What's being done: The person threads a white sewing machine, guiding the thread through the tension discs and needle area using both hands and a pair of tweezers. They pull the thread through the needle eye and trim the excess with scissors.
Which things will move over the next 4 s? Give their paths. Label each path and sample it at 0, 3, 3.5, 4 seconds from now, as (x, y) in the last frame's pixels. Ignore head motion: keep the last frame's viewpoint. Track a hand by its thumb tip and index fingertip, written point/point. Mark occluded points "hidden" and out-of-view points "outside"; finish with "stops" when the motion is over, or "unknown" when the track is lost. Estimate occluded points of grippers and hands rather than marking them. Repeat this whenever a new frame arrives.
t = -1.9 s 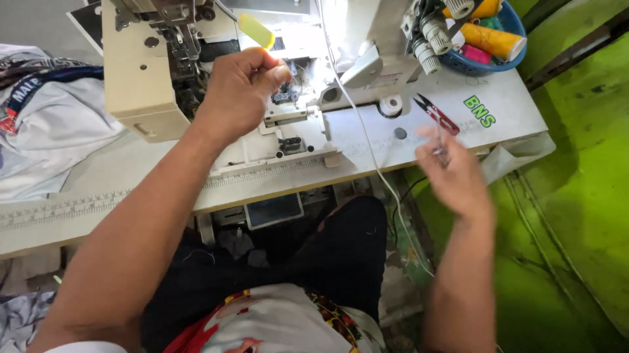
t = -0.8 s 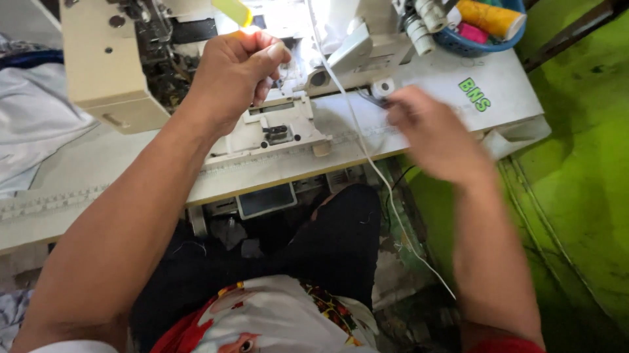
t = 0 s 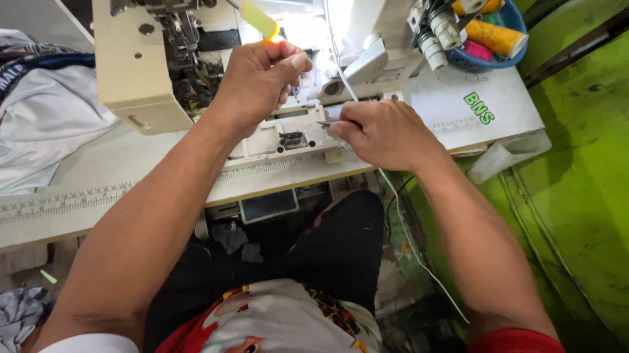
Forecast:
metal tweezers: (331, 124) (407, 117) stops
red thread snips: (352, 125) (438, 109) stops
white sewing thread: hidden (196, 162) (173, 269) (211, 242)
left hand: (305, 59)/(303, 73) outside outside outside
right hand: (332, 124)/(354, 136) (280, 202)/(272, 203) (293, 141)/(301, 106) (302, 113)/(279, 71)

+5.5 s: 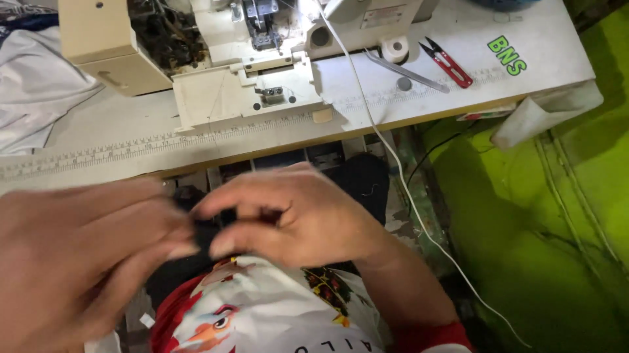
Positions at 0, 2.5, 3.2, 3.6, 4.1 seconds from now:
metal tweezers: (406, 73) (406, 73) (408, 68) (426, 61) hidden
right hand: (215, 255)/(194, 206) (365, 142)/(362, 149) (419, 72)/(425, 61) (449, 70)/(455, 63) (307, 169)/(294, 178)

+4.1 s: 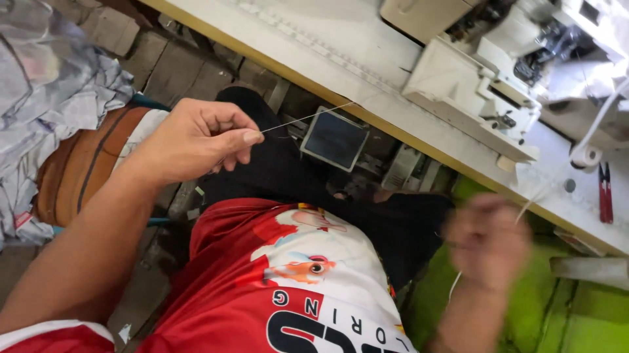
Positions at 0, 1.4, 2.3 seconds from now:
red thread snips: (604, 194) hidden (291, 163)
white sewing thread: (310, 116) (329, 124) (344, 118)
left hand: (257, 135)/(258, 147) (268, 147)/(268, 154) (269, 151)/(270, 158)

